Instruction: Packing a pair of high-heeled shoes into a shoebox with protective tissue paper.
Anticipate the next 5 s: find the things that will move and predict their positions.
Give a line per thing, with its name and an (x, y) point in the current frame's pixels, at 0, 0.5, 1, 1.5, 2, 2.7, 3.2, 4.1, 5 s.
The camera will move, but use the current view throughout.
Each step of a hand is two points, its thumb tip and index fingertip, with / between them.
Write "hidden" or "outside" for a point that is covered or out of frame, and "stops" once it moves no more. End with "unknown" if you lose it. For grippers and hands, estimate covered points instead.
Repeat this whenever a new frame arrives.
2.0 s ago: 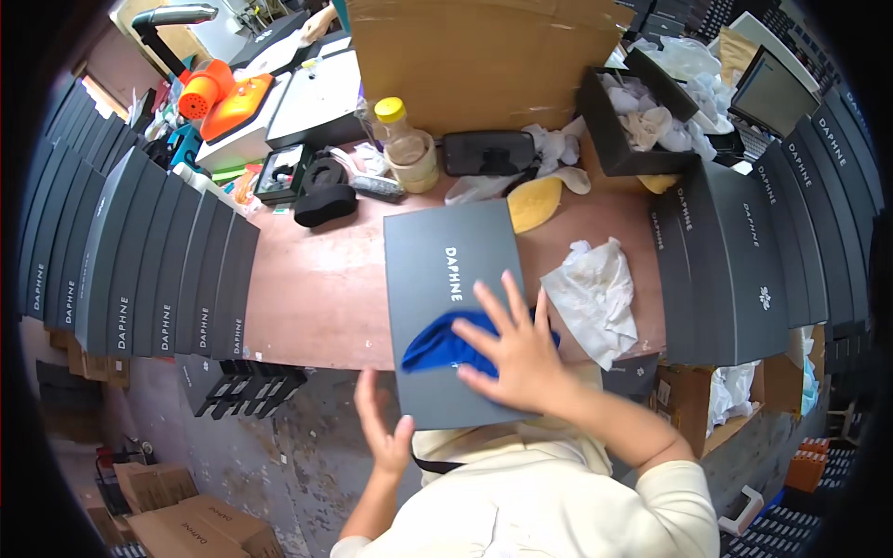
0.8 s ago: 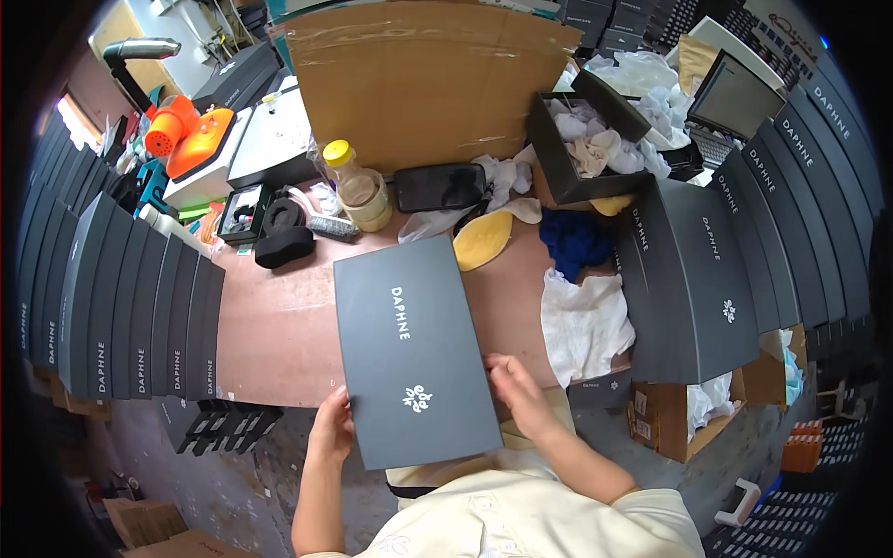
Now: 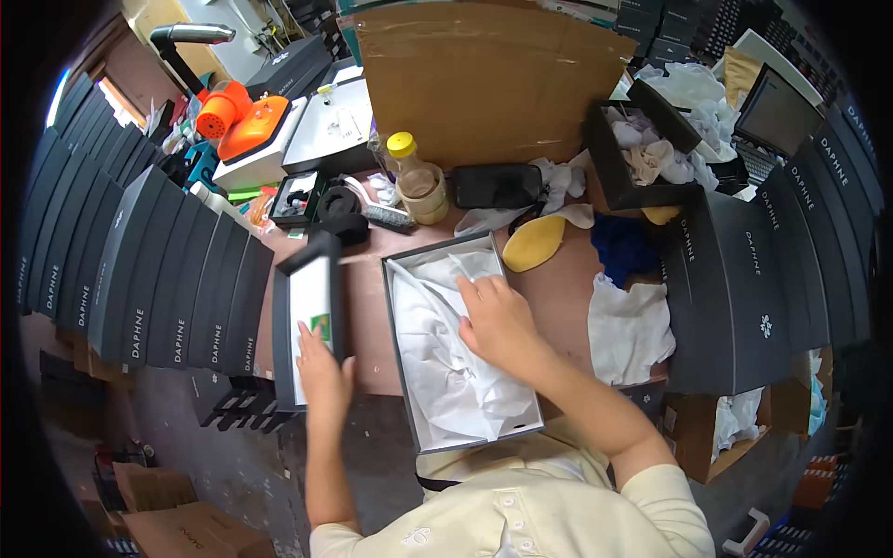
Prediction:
dark grey shoebox base: (462, 346) (447, 358) (395, 335) stops
beige high-heeled shoe: hidden (450, 226) (341, 379) (484, 294) (532, 279) (484, 350) (433, 352) (299, 344) (546, 322)
white tissue shoe bag: (458, 328) (443, 225) (365, 343) (487, 301) (539, 291) (496, 355) (463, 336) (404, 292) (386, 238)
translucent white toe wrap: hidden hidden hidden hidden hidden hidden (359, 377) (257, 393) (510, 285)
left hand: (344, 360)/(312, 327) (439, 379)/(432, 363) (338, 397)/(281, 348) (457, 327)/(419, 319) (548, 416)/(534, 411) (412, 366)/(442, 310) (370, 381)/(378, 333) (230, 419)/(233, 365) (383, 323)/(389, 290)
right hand: (472, 327)/(469, 284) (465, 264)/(494, 199) (484, 359)/(493, 316) (546, 410)/(547, 354) (584, 383)/(587, 346) (597, 382)/(587, 359) (596, 282)/(588, 273) (402, 305)/(404, 296) (449, 418)/(430, 395)

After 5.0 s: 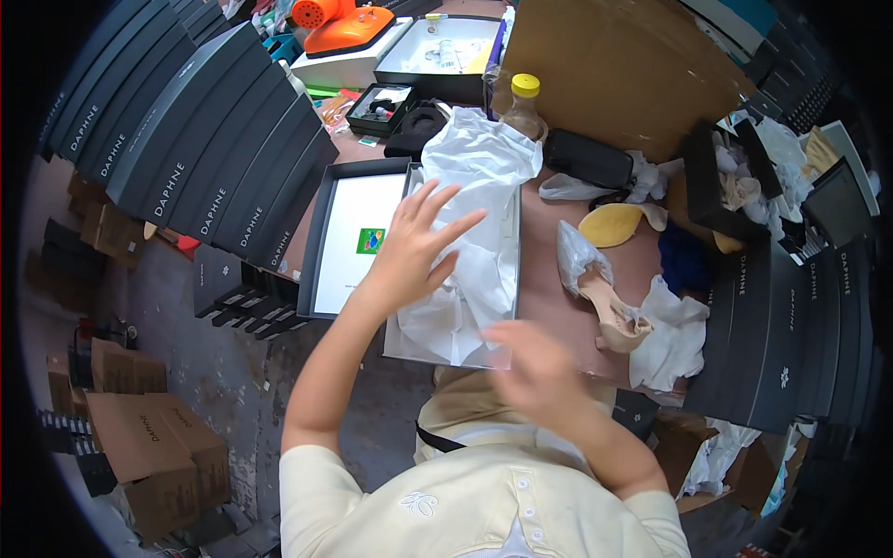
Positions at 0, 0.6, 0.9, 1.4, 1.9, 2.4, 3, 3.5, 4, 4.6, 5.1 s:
beige high-heeled shoe: hidden (444, 298) (585, 284) (458, 239) (553, 259) (495, 271) (366, 212) (268, 234) (586, 342) (534, 287) (545, 304)
white tissue shoe bag: (479, 167) (477, 179) (469, 187) (458, 170) (447, 153) stops
white tissue shoe bag: (453, 300) (444, 308) (584, 296) (473, 248) (562, 270) (551, 321) (472, 217) (437, 264) (459, 264) (416, 244) (416, 244)
translucent white toe wrap: hidden hidden hidden hidden (520, 144) (444, 172) hidden hidden (534, 271) (530, 252) (546, 248)
left hand: (456, 248)/(477, 215) (470, 222)/(464, 211) (458, 182)/(454, 155) (352, 197)/(421, 154) (548, 363)/(537, 362) (448, 276)/(474, 205) (279, 249)/(310, 223) (210, 274)/(255, 216) (485, 317)/(468, 268) (500, 348)/(485, 310) (533, 334)/(524, 296)
right hand: (499, 365)/(492, 334) (460, 291)/(458, 275) (624, 316)/(617, 279) (604, 362)/(645, 298) (559, 357)/(603, 312) (654, 364)/(616, 299) (685, 299)/(654, 280) (415, 330)/(430, 319) (578, 423)/(601, 391) (540, 287)/(554, 287) (538, 278)/(538, 273)

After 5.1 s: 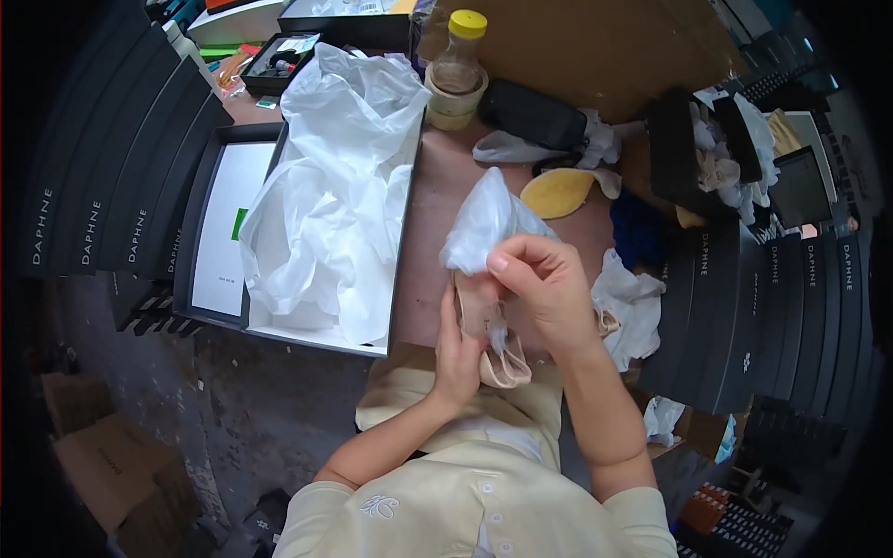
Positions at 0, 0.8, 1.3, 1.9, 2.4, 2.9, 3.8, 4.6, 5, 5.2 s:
beige high-heeled shoe: (593, 314) (593, 314) (593, 314) (593, 314) (593, 314) (593, 314) (554, 314) (573, 348) (592, 362) (585, 357)
beige high-heeled shoe: (484, 293) (483, 329) (478, 316) (466, 263) (458, 271) (460, 255) (466, 262) stops
translucent white toe wrap: (533, 223) (533, 223) (533, 223) (533, 223) (533, 223) (533, 223) (524, 241) (548, 262) (563, 275) (573, 285)
translucent white toe wrap: (483, 226) (472, 209) (500, 223) (512, 145) stops
left hand: (474, 332)/(458, 282) (460, 383)/(469, 314) (431, 375)/(455, 304) (467, 313)/(449, 274) (454, 325)/(451, 288) (398, 296)/(435, 270) (524, 335)/(519, 308) (522, 364)/(525, 320) (533, 376)/(542, 331) (520, 371)/(540, 334)
right hand: (481, 279)/(480, 269) (519, 280)/(526, 255) (625, 216)/(621, 200) (439, 276)/(459, 248) (406, 264)/(443, 255) (445, 276)/(439, 289) (533, 273)/(541, 274) (606, 294)/(620, 273) (598, 310)/(609, 311) (616, 307)/(630, 311)

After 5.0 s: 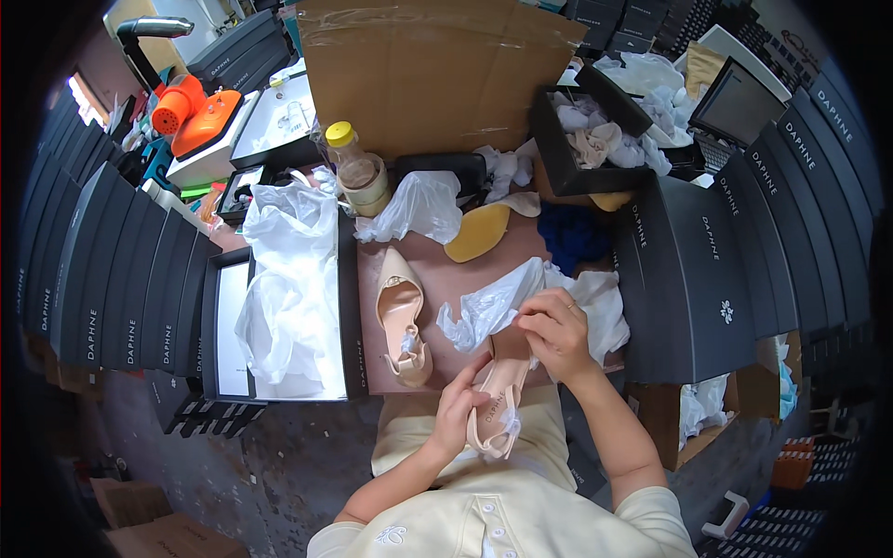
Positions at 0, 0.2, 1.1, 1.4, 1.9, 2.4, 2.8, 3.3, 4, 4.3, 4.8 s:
beige high-heeled shoe: (505, 370) (499, 366) (478, 301) (477, 311) (477, 306) (480, 309) (561, 376) (564, 400) (489, 344) (494, 339) (536, 326)
beige high-heeled shoe: (402, 317) (402, 317) (402, 317) (402, 317) (402, 317) (402, 317) (402, 318) (398, 333) (374, 371) (387, 363) (391, 351)
translucent white toe wrap: (495, 303) (506, 308) (490, 170) stops
left hand: (479, 397)/(490, 357) (468, 395)/(489, 360) (495, 346)/(482, 323) (491, 356)/(484, 330) (494, 346)/(483, 321) (434, 429)/(417, 400) (379, 373)/(388, 353) (379, 368)/(402, 346) (386, 464)/(396, 389) (406, 445)/(397, 380) (411, 394)/(410, 361)
right hand: (523, 323)/(526, 321) (534, 315)/(545, 313) (448, 328)/(466, 298) (436, 322)/(469, 315) (434, 319)/(468, 307) (484, 363)/(513, 323) (632, 385)/(605, 358) (612, 437)/(604, 386) (529, 438)/(539, 410) (500, 456)/(550, 397) (609, 392)/(562, 364)

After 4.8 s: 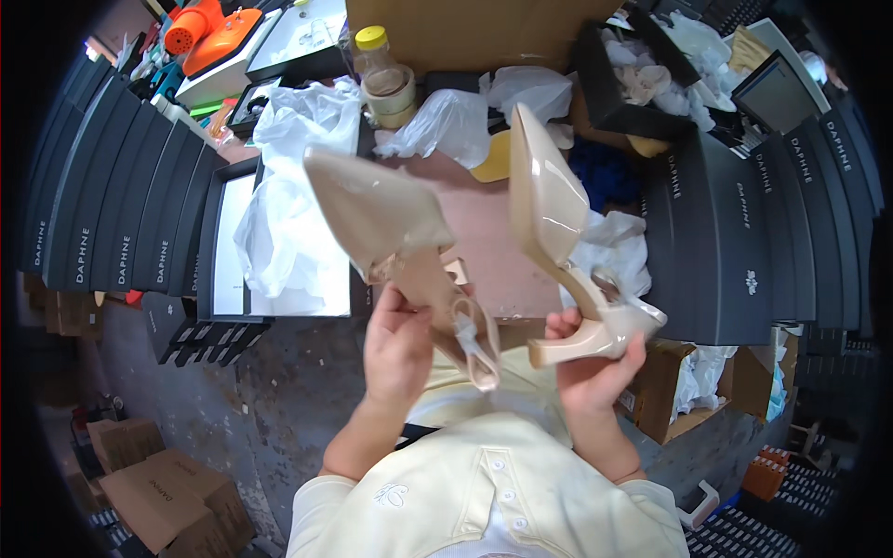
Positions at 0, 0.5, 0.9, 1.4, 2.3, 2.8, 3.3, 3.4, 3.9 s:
beige high-heeled shoe: (569, 251) (536, 261) (524, 273) (526, 272) (522, 275) (539, 279) (530, 254) (515, 246) (476, 234)
beige high-heeled shoe: (407, 258) (404, 307) (412, 315) (429, 311) (431, 314) (450, 325) (404, 235) (404, 244) (412, 206)
left hand: (425, 311)/(426, 275) (391, 278)/(443, 318) (428, 311)/(459, 376) (436, 294)/(471, 358) (447, 313)/(469, 372) (456, 335)/(473, 327) (418, 247)/(396, 256) (418, 253)/(393, 243) (484, 250)/(489, 241)
right hand: (635, 337)/(587, 300) (599, 315)/(560, 332) (586, 323)/(543, 346) (583, 325)/(530, 340) (583, 328)/(526, 340) (589, 335)/(537, 338) (586, 318)/(530, 325) (581, 309)/(521, 318) (535, 301)/(529, 324)

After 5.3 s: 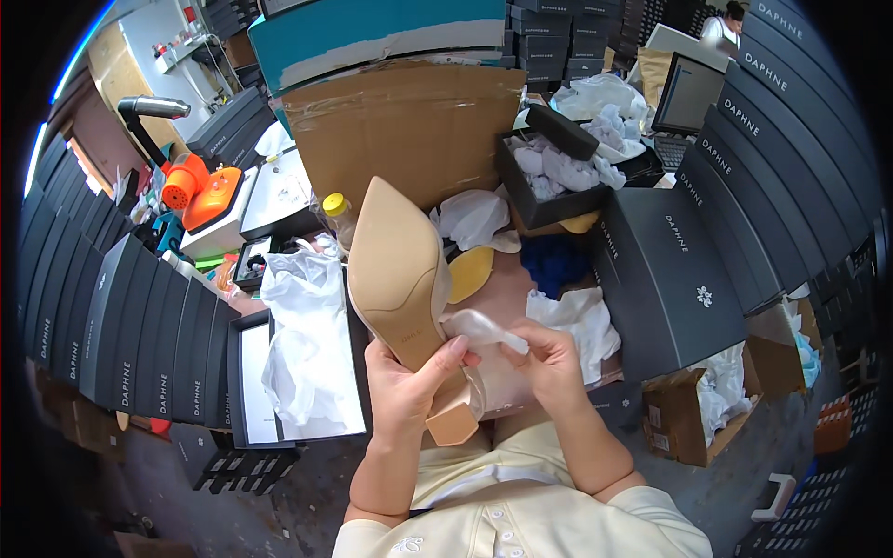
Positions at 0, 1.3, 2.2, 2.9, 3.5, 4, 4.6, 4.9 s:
beige high-heeled shoe: (409, 307) (382, 373) (417, 386) (503, 408) (498, 411) stops
clear bottle with yellow cap: (343, 220) (346, 231) (386, 189) (353, 231) stops
small white wipe: (483, 331) (339, 194) (433, 210) (527, 238) (503, 391) (507, 399) stops
left hand: (462, 339)/(452, 322) (402, 393)/(411, 383) (426, 413)/(443, 400) (504, 419)/(513, 429) (497, 426)/(505, 434) stops
right hand: (502, 353)/(489, 343) (335, 215)/(340, 194) (439, 161)/(440, 167) (537, 202)/(542, 191) (506, 432)/(498, 403) (508, 437)/(500, 409) stops

